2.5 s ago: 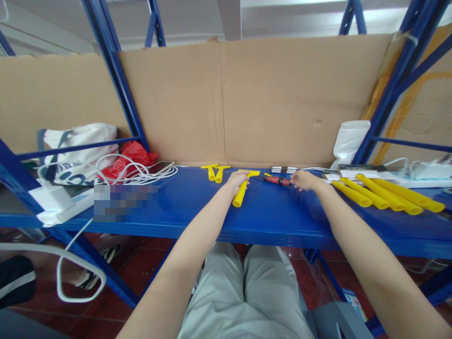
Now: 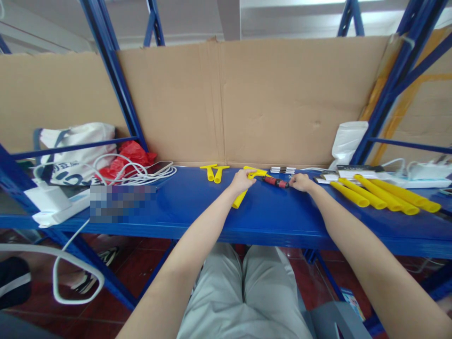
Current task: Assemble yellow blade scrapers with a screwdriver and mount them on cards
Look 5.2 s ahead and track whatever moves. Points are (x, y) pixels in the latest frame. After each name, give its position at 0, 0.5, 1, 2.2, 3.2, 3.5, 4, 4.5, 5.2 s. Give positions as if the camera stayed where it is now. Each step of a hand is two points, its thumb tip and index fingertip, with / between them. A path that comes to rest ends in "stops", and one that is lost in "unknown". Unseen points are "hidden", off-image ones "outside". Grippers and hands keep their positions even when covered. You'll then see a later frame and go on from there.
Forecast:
yellow T-shaped scraper: (244, 187) (260, 177) (262, 173) (261, 171) (258, 171) (240, 176) (238, 179) (242, 185) (251, 186)
thin metal blade: hidden hidden (276, 168) (266, 163) hidden hidden hidden hidden hidden
left hand: (255, 181)/(257, 171) (257, 182)/(267, 176) (258, 179)/(268, 172) (257, 178)/(267, 170) (254, 176)/(264, 169) (247, 166)/(246, 153) (242, 169)/(240, 157) (250, 177)/(247, 164) (260, 182)/(261, 166)
right hand: (289, 184)/(288, 186) (290, 185)/(289, 187) (277, 169)/(276, 171) (270, 172)/(270, 172) (282, 167)/(277, 169) (299, 171)/(296, 167) (296, 180)/(291, 179) (298, 181)/(295, 184) (273, 169)/(271, 171)

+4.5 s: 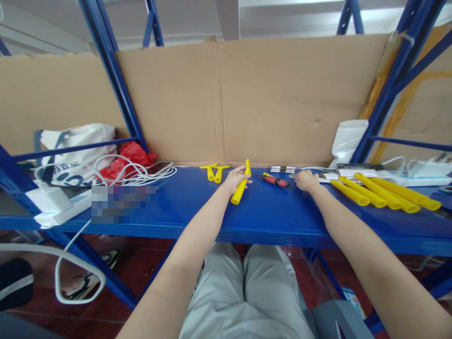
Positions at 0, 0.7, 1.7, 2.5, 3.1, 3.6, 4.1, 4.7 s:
yellow T-shaped scraper: (242, 185) (251, 186) (252, 188) (253, 188) (247, 184) (243, 184) (243, 187) (245, 188)
red and black screwdriver: (273, 181) (273, 181) (273, 181) (273, 181) (273, 179) (273, 180) (281, 166) (284, 158)
left hand: (250, 176)/(246, 164) (260, 181)/(261, 165) (262, 185)/(265, 170) (263, 184)/(267, 168) (254, 177)/(252, 164) (248, 175)/(243, 165) (248, 179)/(244, 168) (251, 181)/(253, 174)
right hand: (298, 180)/(295, 183) (273, 168)/(271, 170) (268, 171)/(267, 172) (268, 170)/(269, 164) (271, 180)/(276, 180) (279, 185)/(283, 185) (285, 158)/(287, 160) (298, 146)/(297, 152)

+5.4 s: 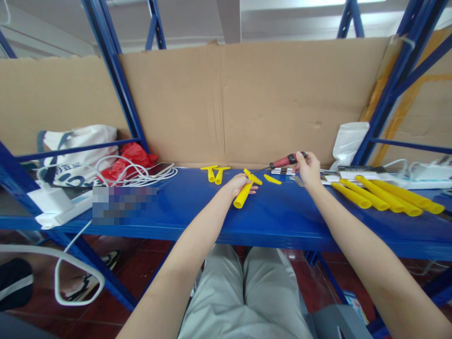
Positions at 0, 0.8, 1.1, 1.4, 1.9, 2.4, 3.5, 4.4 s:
left hand: (251, 184)/(253, 174) (250, 183)/(249, 173) (249, 182)/(249, 172) (250, 180)/(247, 171) stops

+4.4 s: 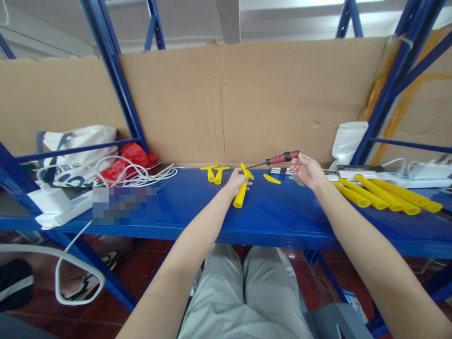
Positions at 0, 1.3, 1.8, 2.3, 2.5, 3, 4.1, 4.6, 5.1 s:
red and black screwdriver: (279, 158) (280, 163) (278, 160) (279, 162) (279, 161) (280, 163) (280, 163) (281, 163) (287, 172)
right hand: (295, 149)/(296, 156) (297, 149)/(296, 160) (293, 151)/(294, 160) (291, 152)/(295, 160) (288, 154)/(292, 159) (289, 153)/(295, 161) (289, 155)/(291, 161) (291, 155)/(292, 163) (296, 160)/(298, 166)

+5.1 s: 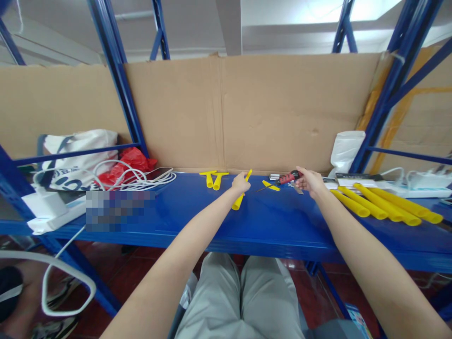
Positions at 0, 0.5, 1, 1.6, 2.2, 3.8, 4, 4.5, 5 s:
yellow T-shaped scraper: (242, 192) (245, 192) (251, 193) (252, 192) (252, 192) (252, 192) (252, 192) (255, 192) (247, 193)
red and black screwdriver: (286, 179) (290, 189) (292, 194) (284, 193) stops
black and white packaging card: (278, 175) (278, 175) (278, 175) (278, 175) (280, 177) hidden (278, 160) (277, 146) (273, 160)
left hand: (247, 187)/(248, 174) (250, 187)/(251, 181) (256, 186)/(252, 179) (238, 178)/(243, 172) (244, 187)/(251, 186) (244, 188)/(250, 187) (244, 187)/(250, 184) (257, 187)/(248, 184) (251, 190)/(247, 191)
right hand: (296, 168)/(297, 173) (299, 184)/(300, 188) (304, 187)/(306, 191) (301, 176)/(305, 178) (286, 178)/(291, 173) unknown

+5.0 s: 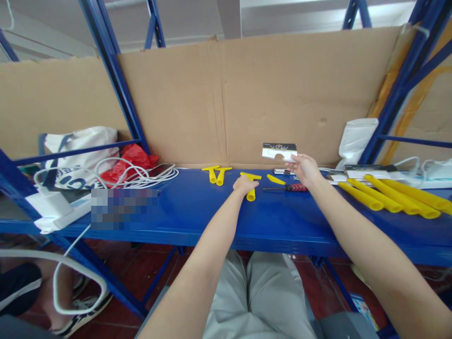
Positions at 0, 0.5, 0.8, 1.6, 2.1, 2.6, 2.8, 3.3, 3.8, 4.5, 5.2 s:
yellow T-shaped scraper: (251, 187) (247, 183) (243, 177) (238, 172) (241, 171) (244, 171) (244, 170) (267, 180) (276, 186) (274, 187) (348, 171)
black and white packaging card: (280, 152) (276, 159) (275, 158) (264, 164) (262, 165) (263, 166) (262, 166) (261, 168) (265, 163) (256, 171) (329, 151)
left hand: (255, 184)/(251, 185) (249, 176)/(251, 176) (242, 168)/(243, 167) (230, 168)/(230, 167) (238, 167)/(238, 165) (241, 166)/(244, 165) (240, 164)/(243, 164) (256, 158)/(260, 160) (247, 156)/(259, 160) (253, 172)/(251, 167) (250, 174)/(247, 171)
right hand: (290, 156)/(294, 156) (287, 161)/(289, 162) (284, 158)/(290, 160) (274, 162)/(280, 163) (271, 163)/(277, 164) (271, 162)/(278, 164) (271, 162)/(278, 164) (269, 164)/(275, 167) (274, 163)/(279, 165) (264, 184)/(258, 175) (332, 166)/(324, 164)

